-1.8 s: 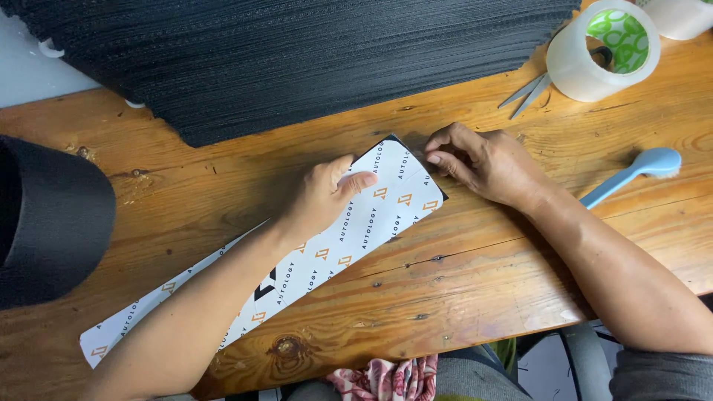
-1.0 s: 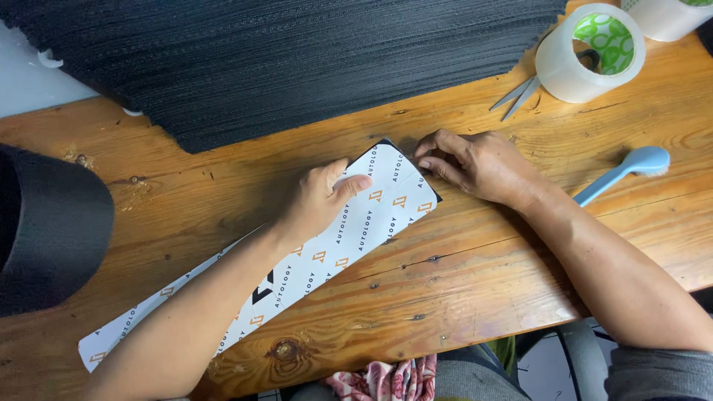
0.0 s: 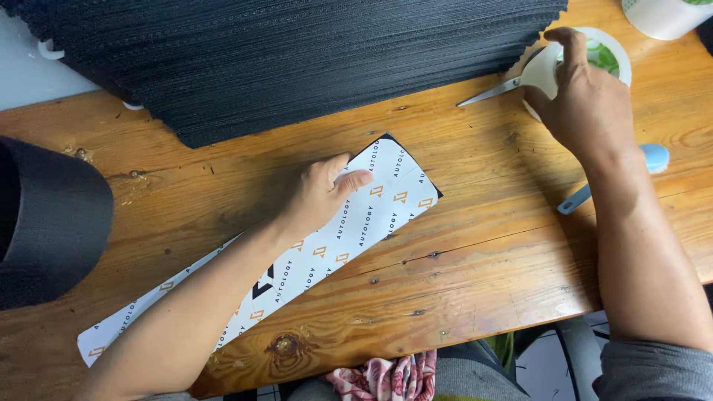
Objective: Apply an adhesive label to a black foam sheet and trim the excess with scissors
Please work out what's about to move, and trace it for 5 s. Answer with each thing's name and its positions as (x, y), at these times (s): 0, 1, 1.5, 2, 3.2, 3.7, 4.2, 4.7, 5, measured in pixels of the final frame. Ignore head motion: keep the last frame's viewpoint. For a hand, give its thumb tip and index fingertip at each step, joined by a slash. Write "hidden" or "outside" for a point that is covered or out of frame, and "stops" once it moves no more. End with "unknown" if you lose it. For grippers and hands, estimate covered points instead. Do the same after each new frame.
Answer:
clear tape roll with green core: (577, 74) (634, 58) (633, 66) stops
black-handled scissors: (514, 84) (514, 84) (511, 84) (500, 94) (442, 121) stops
left hand: (367, 173)/(332, 186) (367, 172)/(331, 186) (367, 173)/(329, 185) (367, 173)/(329, 184) (371, 168)/(345, 188) stops
right hand: (529, 95)/(552, 43) (587, 81)/(596, 40) (534, 93)/(520, 71) (531, 88)/(519, 84) (414, 153)/(408, 139) (411, 156)/(408, 145) (413, 156)/(412, 141) stops

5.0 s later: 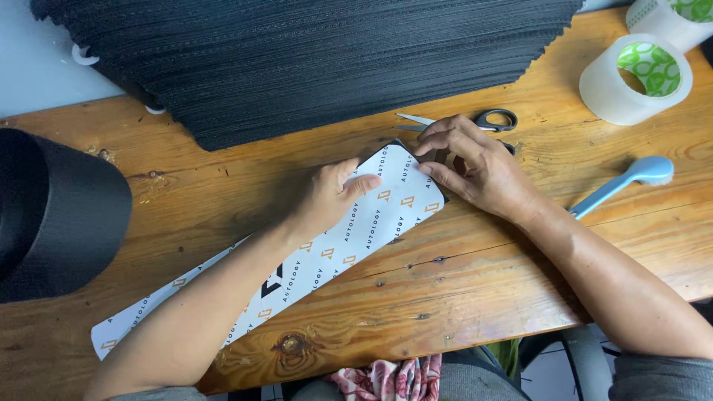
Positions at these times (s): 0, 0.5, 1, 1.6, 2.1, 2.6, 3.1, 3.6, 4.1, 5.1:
black-handled scissors: (443, 124) (443, 124) (443, 124) (443, 124) (443, 124) (443, 124) (443, 124) (443, 124) (443, 124) (458, 133)
right hand: (416, 162)/(414, 145) (416, 165)/(410, 144) (424, 165)/(423, 155) (418, 171)/(419, 173) (419, 175)/(420, 173) (420, 175)/(422, 171) (421, 172)/(422, 171) (449, 149)/(452, 146) (428, 189)/(431, 187) (495, 145)/(499, 129)

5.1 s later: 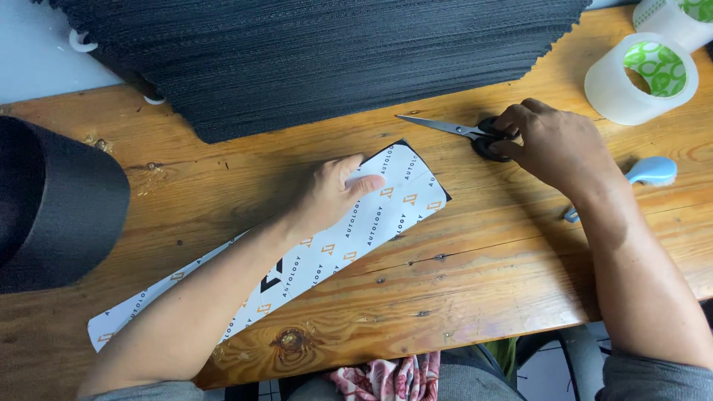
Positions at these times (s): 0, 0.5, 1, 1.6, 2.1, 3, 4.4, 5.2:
right hand: (499, 143)/(503, 127) (493, 140)/(496, 118) (423, 154)/(423, 155) (425, 150)/(421, 159) (425, 152)/(424, 161) (496, 139)/(496, 124) (417, 166)/(430, 177) (486, 134)/(491, 120)

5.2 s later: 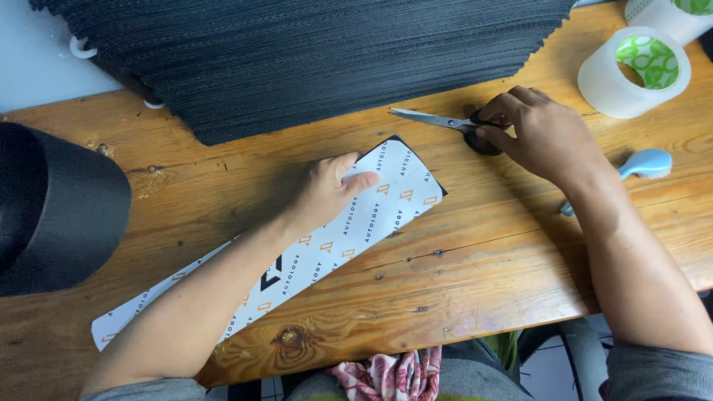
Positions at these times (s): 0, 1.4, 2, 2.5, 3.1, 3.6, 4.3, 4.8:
left hand: (377, 175)/(350, 185) (370, 184)/(347, 188) (369, 180)/(348, 186) (366, 178)/(349, 185) (370, 178)/(352, 185) (358, 169)/(345, 178) stops
right hand: (481, 130)/(486, 116) (412, 191)/(429, 216) (431, 191)/(434, 211) (437, 206)/(439, 210) (433, 201)/(436, 207) (429, 194)/(432, 197) (436, 166)/(440, 180) (428, 184)/(432, 192)

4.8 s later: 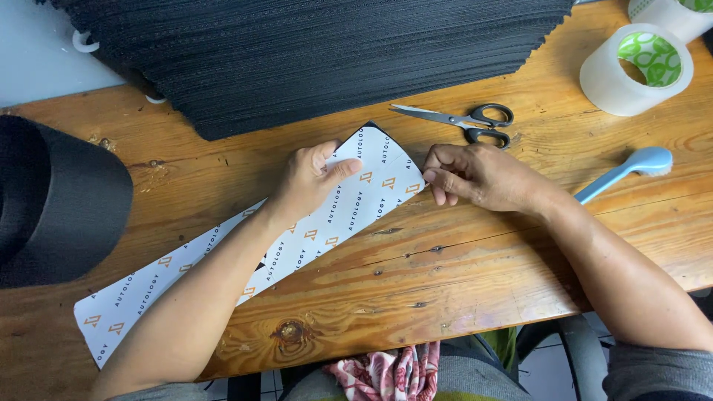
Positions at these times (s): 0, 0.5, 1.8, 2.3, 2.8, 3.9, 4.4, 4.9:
right hand: (428, 180)/(432, 188) (428, 176)/(432, 187) (430, 174)/(437, 179) (439, 148)/(444, 146) (425, 152)/(423, 156) (429, 146)/(423, 146) (396, 141)/(396, 143) (400, 149)/(400, 150)

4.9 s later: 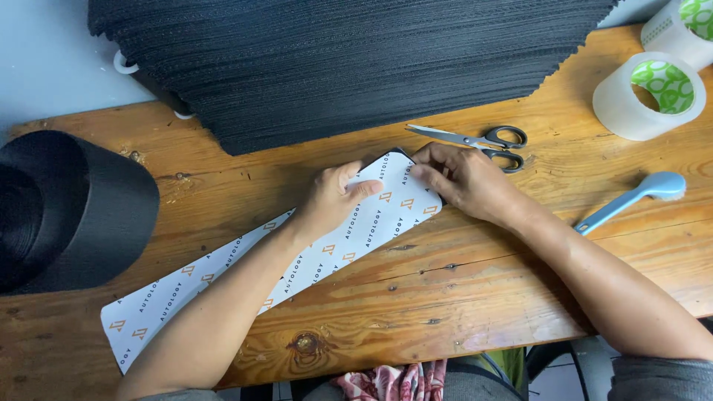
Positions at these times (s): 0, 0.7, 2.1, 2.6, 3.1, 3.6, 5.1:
right hand: (416, 170)/(416, 170) (473, 147)/(480, 136) (437, 175)/(444, 172) stops

